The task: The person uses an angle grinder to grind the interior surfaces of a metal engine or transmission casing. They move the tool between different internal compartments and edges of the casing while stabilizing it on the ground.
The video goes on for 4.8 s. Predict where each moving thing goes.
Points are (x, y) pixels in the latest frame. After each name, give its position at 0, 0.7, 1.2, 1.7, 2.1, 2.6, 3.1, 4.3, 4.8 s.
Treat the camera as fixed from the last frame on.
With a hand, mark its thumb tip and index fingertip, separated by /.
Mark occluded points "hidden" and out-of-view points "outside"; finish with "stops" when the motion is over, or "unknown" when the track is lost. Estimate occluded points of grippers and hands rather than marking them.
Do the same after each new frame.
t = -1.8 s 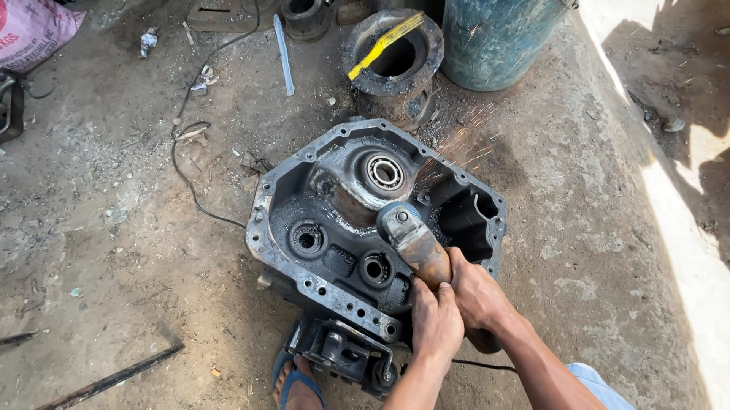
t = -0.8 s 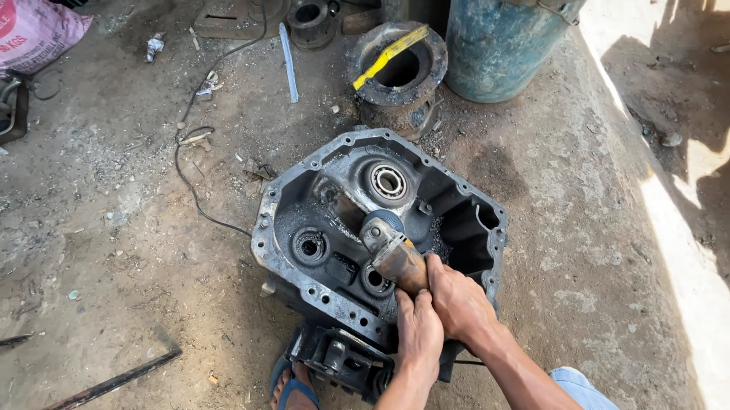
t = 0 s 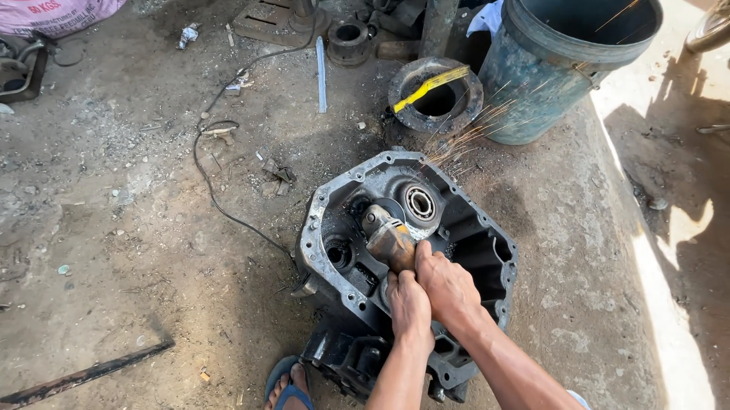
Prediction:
orange angle grinder: (398, 253) (393, 247) (398, 246) (413, 250) (421, 261) (440, 275) (492, 287) (490, 276) (492, 284)
left hand: (409, 276)/(407, 263) (403, 270)/(384, 263) (408, 266)/(379, 258) (429, 263)/(390, 257) (438, 274)/(399, 268) (460, 296)/(416, 284) (508, 348)/(482, 308) (399, 296)/(375, 249) (393, 289)/(365, 244)
right hand: (417, 270)/(426, 266) (408, 270)/(422, 267) (406, 266)/(419, 264) (434, 255)/(436, 244) (435, 274)/(439, 281) (442, 304)/(451, 298) (479, 302)/(482, 295) (475, 288)/(479, 287) (475, 296)/(481, 294)

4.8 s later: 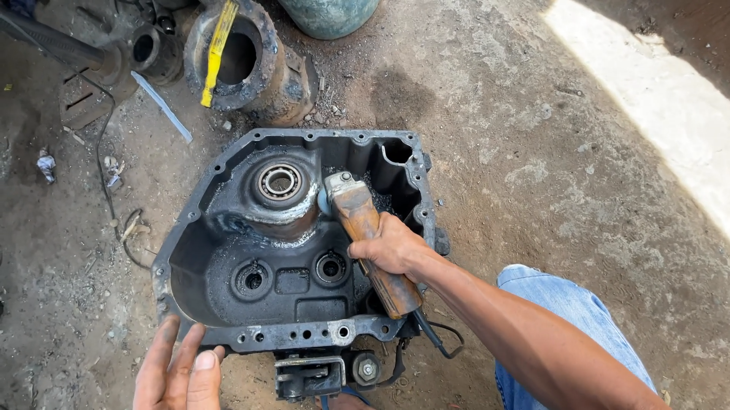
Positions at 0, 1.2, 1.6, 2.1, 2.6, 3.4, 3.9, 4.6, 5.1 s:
orange angle grinder: (364, 229) (357, 242) (360, 227) (358, 220) (357, 210) (357, 212) (355, 211) (360, 221) (355, 241)
left hand: (211, 353)/(168, 327) (393, 272)/(336, 252) (390, 253)/(339, 232) (385, 246)/(337, 230) (383, 238)/(336, 224) (381, 242)/(335, 227) (379, 243)/(330, 227) (381, 250)/(334, 234) (381, 249)/(336, 246)
right hand: (350, 256)/(363, 244) (343, 271)/(370, 261) (347, 248)/(362, 243) (338, 240)/(359, 239) (339, 231)/(357, 228) (336, 233)/(356, 232) (341, 233)/(360, 234) (345, 241)/(365, 241) (342, 261)/(355, 264)

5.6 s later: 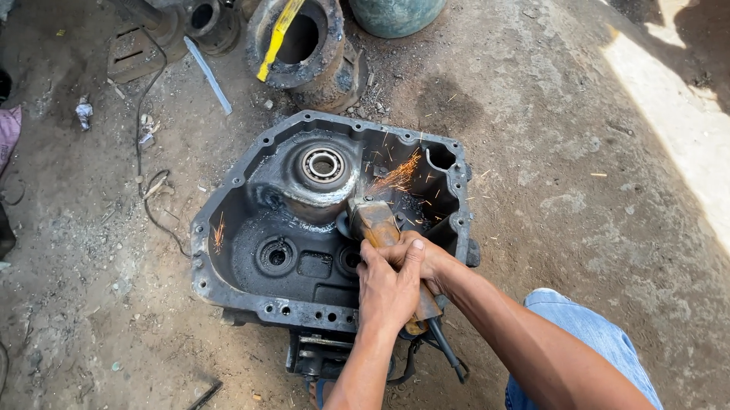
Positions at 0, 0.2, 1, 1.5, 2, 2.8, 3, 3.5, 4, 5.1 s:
orange angle grinder: (384, 238) (384, 239) (396, 229) (395, 225) (386, 237) (382, 236) (383, 235) (395, 231) (391, 233) (394, 226)
left hand: (418, 243)/(366, 244) (422, 244)/(364, 243) (433, 243)/(375, 233) (427, 240)/(375, 231) (418, 240)/(365, 241) (414, 234)/(363, 244) (417, 231)/(365, 244) (420, 235)/(373, 241) (420, 238)/(370, 246) (423, 237)/(378, 242)
right hand: (368, 257)/(383, 263) (372, 259)/(397, 260) (391, 255)/(408, 252) (379, 250)/(395, 250) (390, 262)/(383, 266) (384, 257)/(405, 254) (391, 257)/(407, 256) (394, 250)/(408, 249) (392, 257)/(408, 249) (401, 245)/(415, 237)

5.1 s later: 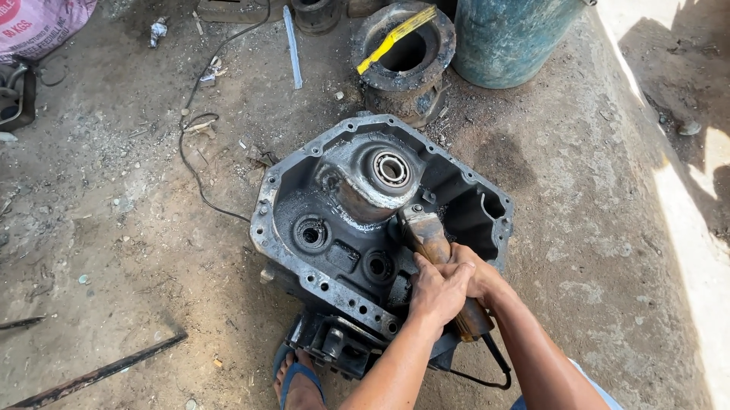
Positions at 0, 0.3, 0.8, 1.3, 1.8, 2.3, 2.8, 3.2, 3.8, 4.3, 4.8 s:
orange angle grinder: (433, 249) (435, 251) (451, 246) (437, 245) (439, 239) (440, 240) (443, 238) stops
left hand: (475, 268)/(416, 258) (475, 268)/(416, 258) (489, 263)/(432, 255) (470, 259)/(422, 252) (469, 255)/(426, 245) stops
right hand: (429, 269)/(440, 267) (433, 270)/(439, 264) (438, 263)/(453, 264) (427, 262)/(437, 268) (424, 253)/(438, 260) (423, 254)/(436, 264) (424, 252)/(441, 261) stops

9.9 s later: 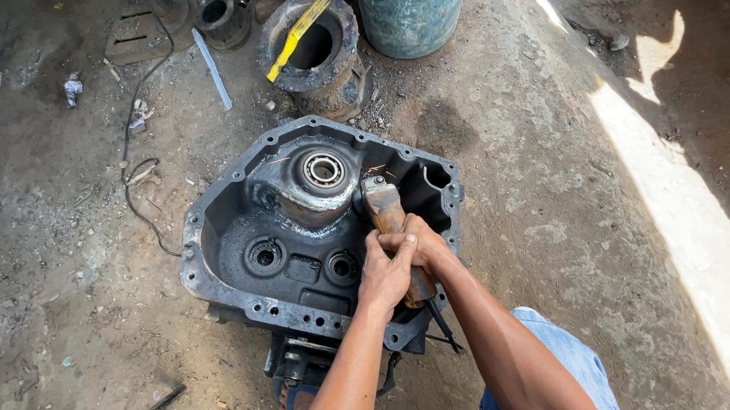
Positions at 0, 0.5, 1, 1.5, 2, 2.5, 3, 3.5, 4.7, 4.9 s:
orange angle grinder: (389, 221) (429, 214) (392, 222) (390, 222) (391, 220) (394, 215) (391, 226) (399, 226) (391, 230) (392, 229)
left hand: (414, 235)/(377, 232) (452, 240)/(409, 226) (423, 237)/(379, 235) (417, 237)/(375, 234) (419, 237)/(376, 234) (425, 235)/(378, 229) (426, 238)/(376, 234) (435, 244)/(382, 235) (431, 247)/(377, 240) (431, 248)/(377, 240)
right hand: (377, 240)/(399, 246) (415, 232)/(431, 234) (381, 247)/(408, 239) (377, 245)/(399, 242) (377, 242)/(400, 240) (378, 238)/(401, 238) (375, 247)/(396, 248) (380, 245)/(392, 246) (376, 252)/(390, 253) (377, 252)/(392, 252)

